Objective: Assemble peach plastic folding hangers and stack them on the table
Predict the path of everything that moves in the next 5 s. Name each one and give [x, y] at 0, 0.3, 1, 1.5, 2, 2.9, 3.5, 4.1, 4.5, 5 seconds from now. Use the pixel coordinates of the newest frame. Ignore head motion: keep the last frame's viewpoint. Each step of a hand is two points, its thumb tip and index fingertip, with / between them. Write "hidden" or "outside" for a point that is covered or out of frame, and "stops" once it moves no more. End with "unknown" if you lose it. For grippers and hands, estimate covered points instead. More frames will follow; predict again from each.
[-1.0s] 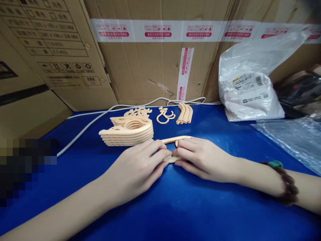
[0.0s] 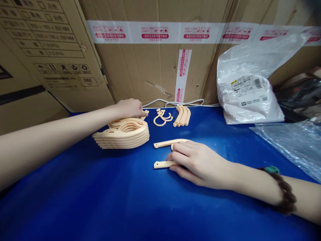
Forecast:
peach folding hanger body with hook: [179, 153] [180, 153] [181, 152] [178, 153] [177, 153] [183, 147] [184, 147] [184, 147] [183, 147] [184, 141]
peach hanger extension arm: [141, 112] [141, 113] [167, 169] [149, 167] [149, 159] [150, 158] [153, 160] stops
left hand: [149, 116]/[139, 115] [147, 114]/[139, 115] [175, 166]/[162, 162] [161, 170]/[146, 170] [155, 158]/[148, 166] [155, 155]/[154, 161] [157, 158]/[151, 167] stops
right hand: [172, 168]/[172, 167] [172, 168]/[171, 167] [173, 169]/[172, 168] [172, 169]/[169, 167] [170, 167]/[170, 166] [171, 166]/[170, 165] [172, 165]/[173, 163] [171, 166]/[169, 162] [171, 167]/[168, 162] [174, 162]/[171, 156]

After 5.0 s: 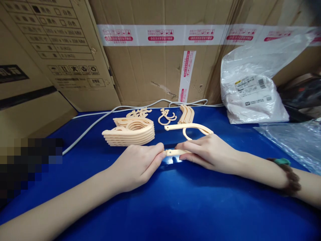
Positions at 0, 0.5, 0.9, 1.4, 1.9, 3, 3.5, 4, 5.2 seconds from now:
peach folding hanger body with hook: [191, 138] [190, 138] [190, 138] [189, 139] [189, 141] [187, 145] stops
peach hanger extension arm: [160, 155] [161, 154] [161, 154] [161, 155] [162, 159] [162, 162] [161, 163] stops
left hand: [164, 153]/[158, 162] [163, 150]/[158, 162] [163, 150]/[159, 162] [163, 153]/[160, 164] [174, 163]/[159, 163] [170, 162]/[157, 162] [168, 162]/[158, 165] stops
right hand: [182, 157]/[178, 152] [181, 159]/[177, 154] [181, 157]/[178, 153] [180, 159]/[176, 152] [181, 161]/[181, 158] [181, 162]/[185, 164] [180, 165]/[183, 160] stops

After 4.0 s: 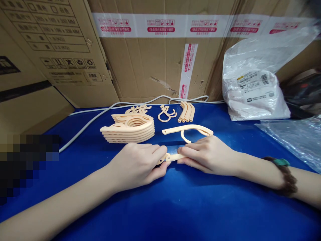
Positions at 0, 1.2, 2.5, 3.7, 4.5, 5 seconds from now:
peach folding hanger body with hook: [189, 141] [189, 140] [189, 142] [189, 147] [189, 150] [188, 150]
peach hanger extension arm: [160, 161] [160, 162] [157, 159] [161, 171] [173, 155] [176, 160]
left hand: [167, 159]/[157, 164] [167, 159]/[157, 164] [166, 156]/[157, 161] [158, 172]/[160, 174] [157, 166]/[172, 173] [159, 161]/[169, 171]
right hand: [180, 162]/[184, 158] [180, 161]/[184, 158] [185, 142]/[184, 142] [184, 135]/[185, 141] [186, 134]/[182, 136] [187, 134]/[182, 136]

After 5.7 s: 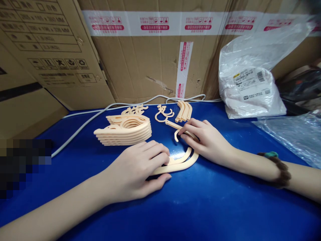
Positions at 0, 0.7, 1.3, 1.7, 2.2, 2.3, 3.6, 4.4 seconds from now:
peach folding hanger body with hook: [185, 150] [184, 149] [183, 152] [182, 152] [179, 158] [175, 163] [156, 163] [155, 164]
peach hanger extension arm: [177, 161] [176, 163] [173, 160] [173, 156] [169, 158] [164, 163] [161, 148] [160, 149]
left hand: [168, 173]/[167, 168] [166, 168]/[169, 168] [163, 159]/[167, 160] [165, 157]/[161, 162] [162, 156]/[163, 149] [163, 155]/[162, 148] [159, 152]/[164, 152] [153, 150]/[161, 149]
right hand: [183, 136]/[179, 139] [182, 138]/[179, 140] [179, 148]/[181, 153] [179, 149]/[181, 154] [185, 156]/[176, 153] [184, 172]/[175, 158] [179, 165]/[183, 160] [183, 171]/[186, 167]

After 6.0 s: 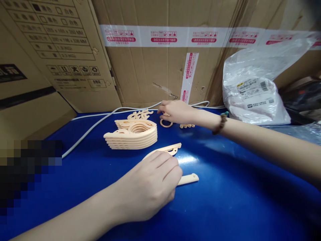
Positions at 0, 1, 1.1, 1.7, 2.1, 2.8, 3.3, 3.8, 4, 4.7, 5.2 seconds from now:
peach hanger extension arm: hidden [151, 111] [154, 113] [154, 116] [181, 109] [221, 144] [209, 146] [206, 153] [201, 152] [199, 155] [203, 158]
left hand: [176, 177]/[176, 182] [182, 185]/[180, 177] [182, 185]/[181, 177] [183, 185]/[179, 184] [183, 184]/[178, 184] [183, 183]/[180, 184] [183, 180]/[177, 180] [182, 175]/[176, 176] [182, 174]/[176, 175] [182, 171]/[178, 174] [181, 171]/[180, 169]
right hand: [161, 116]/[160, 114] [155, 109]/[154, 109] [156, 108]/[155, 109] [157, 115]/[156, 115] [190, 96]/[189, 95] [199, 142]/[192, 133] [197, 150]/[195, 156] [197, 155]/[204, 157] [196, 153]/[205, 162] [195, 157]/[206, 167] [194, 165]/[198, 173]

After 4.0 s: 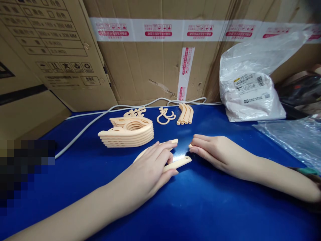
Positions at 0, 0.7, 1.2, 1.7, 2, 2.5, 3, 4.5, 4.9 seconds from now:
peach hanger extension arm: [196, 148] [194, 151] [197, 154] [199, 158] [199, 159] [199, 161] [201, 162] [202, 165] [198, 159]
left hand: [176, 170]/[171, 171] [176, 168]/[173, 170] [176, 167]/[174, 165] [175, 169]/[174, 169] [176, 170]/[176, 169] [176, 170]/[176, 169] [176, 172]/[175, 172] [175, 170]/[172, 175] [175, 168]/[175, 168]
right hand: [191, 149]/[200, 158] [190, 153]/[201, 163] [188, 161]/[193, 169] [191, 162]/[181, 162] [193, 162]/[180, 155] [194, 163]/[182, 152] [194, 164]/[200, 169] [194, 165]/[203, 173] [187, 158]/[199, 172]

